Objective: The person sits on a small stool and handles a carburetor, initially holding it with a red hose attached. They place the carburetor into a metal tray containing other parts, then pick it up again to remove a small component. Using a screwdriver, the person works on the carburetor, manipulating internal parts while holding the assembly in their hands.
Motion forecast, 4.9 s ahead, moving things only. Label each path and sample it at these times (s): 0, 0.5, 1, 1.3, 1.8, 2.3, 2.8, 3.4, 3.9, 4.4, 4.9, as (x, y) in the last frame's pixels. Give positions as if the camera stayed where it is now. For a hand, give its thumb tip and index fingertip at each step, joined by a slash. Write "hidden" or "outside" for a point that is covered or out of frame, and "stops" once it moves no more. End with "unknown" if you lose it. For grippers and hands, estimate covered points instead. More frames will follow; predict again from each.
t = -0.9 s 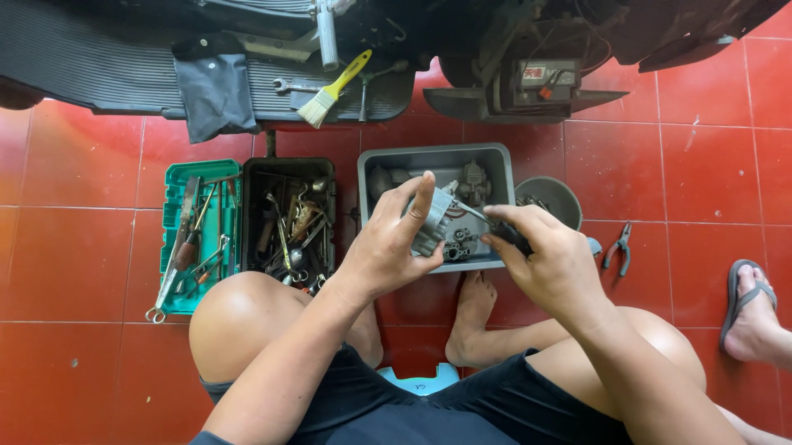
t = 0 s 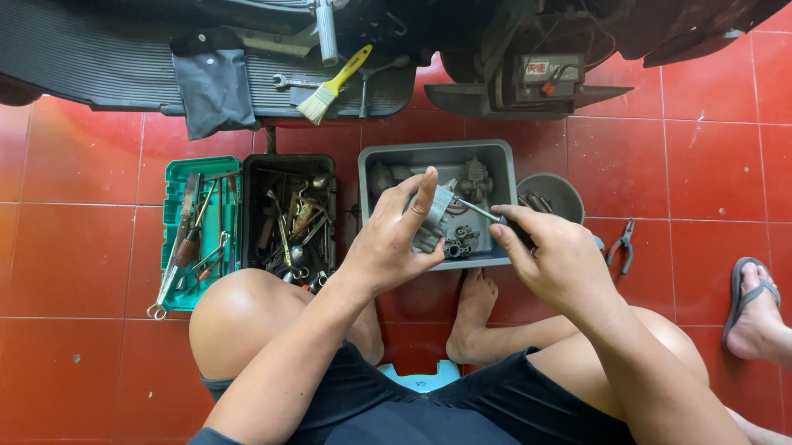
right hand: (496, 229)/(496, 209) (495, 231)/(498, 209) (493, 235)/(498, 212) (495, 229)/(498, 211) (496, 229)/(500, 216) (502, 231)/(501, 218) (495, 243)/(497, 226) (504, 230)/(493, 220) (511, 221)/(493, 223) (493, 238)/(505, 219) (501, 236)/(501, 218)

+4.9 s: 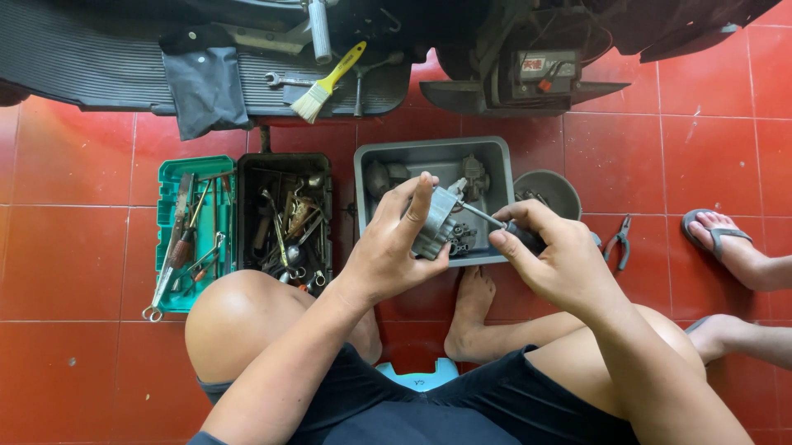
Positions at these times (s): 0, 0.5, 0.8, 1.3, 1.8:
black-handled screwdriver: (505, 227) (503, 224) (504, 226) (512, 207) (495, 221)
left hand: (448, 242)/(434, 173) (442, 235)/(439, 179) (439, 234)/(454, 190) (445, 242)/(464, 195) (455, 252)/(452, 188)
right hand: (499, 235)/(498, 217) (493, 229)/(490, 211) (504, 223)/(490, 217) (485, 209)/(481, 205) (469, 221)/(477, 212)

